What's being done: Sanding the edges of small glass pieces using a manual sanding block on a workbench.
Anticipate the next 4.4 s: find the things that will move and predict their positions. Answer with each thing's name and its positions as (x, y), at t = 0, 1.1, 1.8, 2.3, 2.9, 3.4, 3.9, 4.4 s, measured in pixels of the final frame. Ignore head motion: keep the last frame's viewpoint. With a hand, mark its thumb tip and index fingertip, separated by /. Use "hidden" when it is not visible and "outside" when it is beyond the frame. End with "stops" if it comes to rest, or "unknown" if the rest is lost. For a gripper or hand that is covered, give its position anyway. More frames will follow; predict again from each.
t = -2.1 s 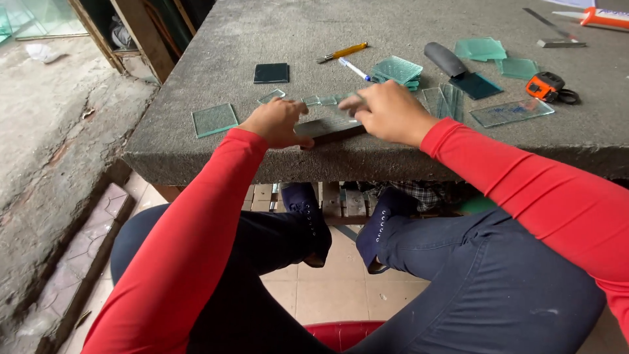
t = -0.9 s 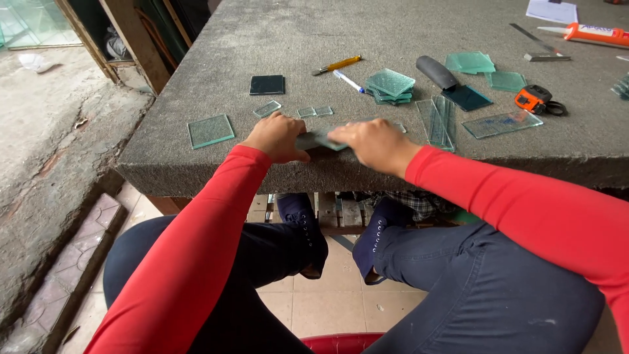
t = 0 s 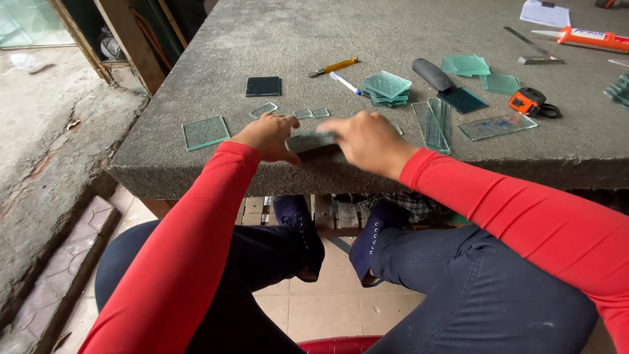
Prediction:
grey rectangular sanding block: (320, 143) (332, 139) (328, 143) (336, 139) stops
clear square glass piece: (324, 134) (333, 118) (339, 136) (366, 100) (369, 107) (389, 89) (390, 89) (385, 95)
left hand: (301, 166)/(294, 130) (329, 127)/(323, 116) (308, 162)/(299, 138) (306, 161)/(296, 140) (302, 159)/(291, 143) (295, 158)/(304, 128) (299, 160)/(300, 130) (299, 161)/(300, 130)
right hand: (336, 132)/(319, 132) (341, 117)/(334, 107) (339, 134)/(336, 140) (367, 96)/(361, 93) (370, 98)/(364, 92) (388, 82)/(383, 76) (391, 82)/(385, 75) (383, 91)/(378, 83)

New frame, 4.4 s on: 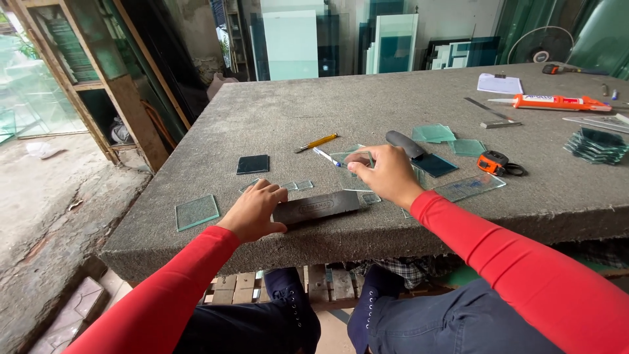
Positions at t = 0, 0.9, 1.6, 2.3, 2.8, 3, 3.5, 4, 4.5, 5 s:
grey rectangular sanding block: (314, 207) (316, 207) (315, 209) (314, 207) (313, 206) (314, 203) (304, 196) (309, 206) (301, 215) (303, 215)
clear square glass piece: (354, 171) (356, 187) (356, 179) (357, 175) (356, 175) (355, 174) (354, 175) (324, 193) (308, 219) (315, 205)
left hand: (283, 233)/(283, 204) (281, 229)/(281, 205) (275, 229)/(286, 199) (271, 222)/(286, 196) (276, 224)/(283, 196) (279, 216)/(283, 193) (270, 192)/(275, 206) (275, 228)/(278, 204) (271, 233)/(274, 216) (252, 239)/(262, 216)
right hand: (351, 168)/(346, 162) (352, 183)/(350, 177) (352, 174)/(352, 169) (355, 169)/(352, 167) (353, 167)/(352, 169) (352, 166)/(352, 168) (351, 167)/(351, 168) (329, 190)/(320, 190) (314, 210)/(308, 213) (338, 198)/(309, 205)

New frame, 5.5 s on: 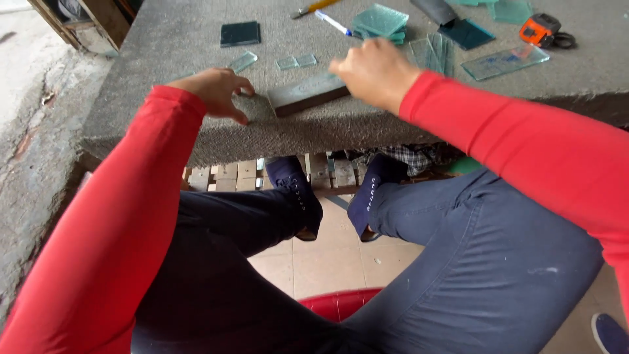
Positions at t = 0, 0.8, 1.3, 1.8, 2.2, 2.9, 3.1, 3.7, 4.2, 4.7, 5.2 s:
grey rectangular sanding block: (314, 92) (314, 92) (314, 92) (314, 92) (312, 92) (310, 95) (308, 94) (311, 94) (308, 96) (308, 96) (299, 93)
clear square glass piece: (341, 69) (328, 75) (309, 49) (306, 71) (319, 81) (316, 94) (318, 90) (318, 97) (317, 50) (300, 92) (308, 92)
left hand: (247, 126)/(253, 97) (248, 123)/(250, 95) (292, 71)/(287, 48) (305, 84)/(303, 70) (281, 118)/(272, 95) (283, 114)/(271, 95) (280, 115)/(269, 97) (277, 119)/(269, 95) (297, 59)/(292, 64) (294, 64)/(294, 79) (282, 118)/(276, 93)
right hand: (362, 60)/(342, 74) (341, 67)/(326, 69) (316, 59)/(306, 59) (334, 57)/(311, 66) (327, 73)/(308, 70) (328, 86)/(302, 90) (334, 84)/(303, 87) (332, 92)/(310, 92) (316, 68)/(304, 44) (306, 77)/(288, 80) (314, 87)/(296, 88)

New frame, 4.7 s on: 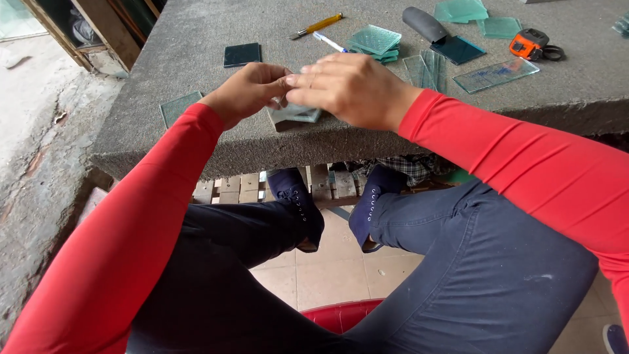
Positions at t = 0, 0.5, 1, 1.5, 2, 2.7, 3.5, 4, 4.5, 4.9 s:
grey rectangular sanding block: (300, 116) (300, 110) (305, 111) (311, 107) (309, 107) (301, 111) stops
clear square glass piece: (302, 108) (310, 109) (316, 109) (328, 97) (325, 99) (311, 109) (327, 101) (320, 108) (317, 113) (315, 107)
left hand: (296, 82)/(296, 96) (285, 133)/(280, 110) (285, 132)/(278, 111) (283, 131)/(279, 108) (286, 132)/(276, 114) (287, 132)/(275, 111) (285, 131)/(273, 114) stops
right hand: (307, 95)/(290, 98) (316, 103)/(299, 104) (320, 106)/(308, 106) (351, 88)/(344, 106) (331, 93)/(329, 97) (322, 106)/(314, 106) (332, 95)/(323, 94) (326, 103)/(316, 105) (324, 107)/(317, 108) (317, 103)/(317, 105)

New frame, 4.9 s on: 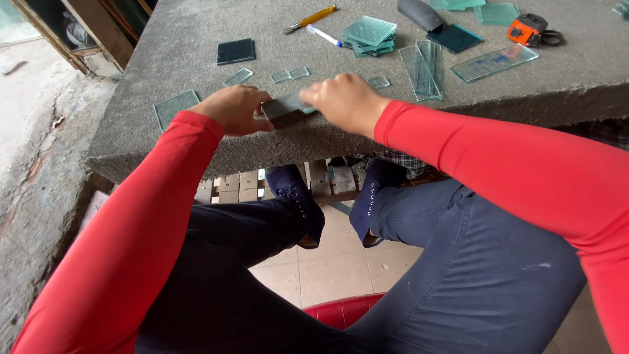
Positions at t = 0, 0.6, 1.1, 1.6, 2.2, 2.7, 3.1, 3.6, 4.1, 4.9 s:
clear square glass piece: (308, 102) (301, 82) (298, 69) (299, 101) (301, 112) (321, 87) (311, 101) (313, 99) (314, 100) (300, 79)
left hand: (277, 127)/(266, 115) (282, 92)/(285, 52) (291, 78)/(284, 70) (280, 126)/(273, 94) (275, 125)/(270, 104) (275, 123)/(270, 105) (275, 124)/(272, 105) (274, 125)/(271, 108) (273, 126)/(273, 108) (286, 88)/(278, 83)
right hand: (309, 97)/(309, 100) (311, 83)/(295, 78) (313, 70)/(293, 65) (307, 97)/(293, 92) (311, 105)/(303, 109) (327, 84)/(320, 89) (331, 93)/(308, 98) (330, 94)/(327, 100) (319, 97)/(324, 101) (312, 85)/(298, 70)

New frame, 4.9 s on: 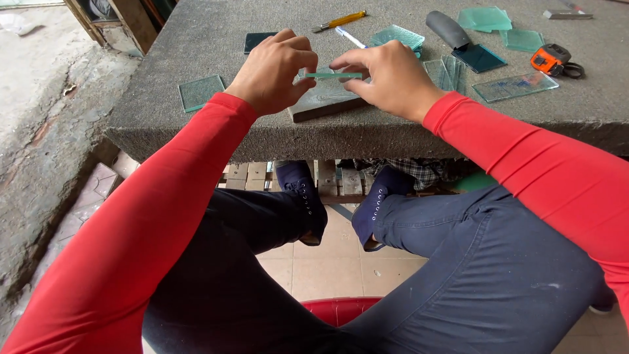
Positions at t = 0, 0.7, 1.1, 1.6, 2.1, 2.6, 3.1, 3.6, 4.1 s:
grey rectangular sanding block: (332, 100) (319, 103) (322, 101) (324, 101) (326, 101) (325, 100) (327, 102) (328, 103) (322, 103)
clear square glass piece: (332, 76) (324, 99) (331, 97) (327, 101) (336, 98) (337, 95) (339, 89) (335, 94) (332, 99)
left hand: (317, 83)/(310, 77) (295, 118)/(291, 105) (296, 119)/(291, 102) (296, 119)/(286, 104) (299, 120)/(289, 103) (295, 121)/(286, 102) (290, 120)/(291, 105) (292, 121)/(295, 98) (288, 122)/(291, 104)
right hand: (344, 83)/(332, 67) (361, 96)/(347, 105) (363, 94)/(352, 106) (370, 96)/(349, 102) (357, 93)/(341, 96) (373, 88)/(361, 107) (373, 81)/(363, 101) (371, 87)/(358, 99) (364, 91)/(350, 106)

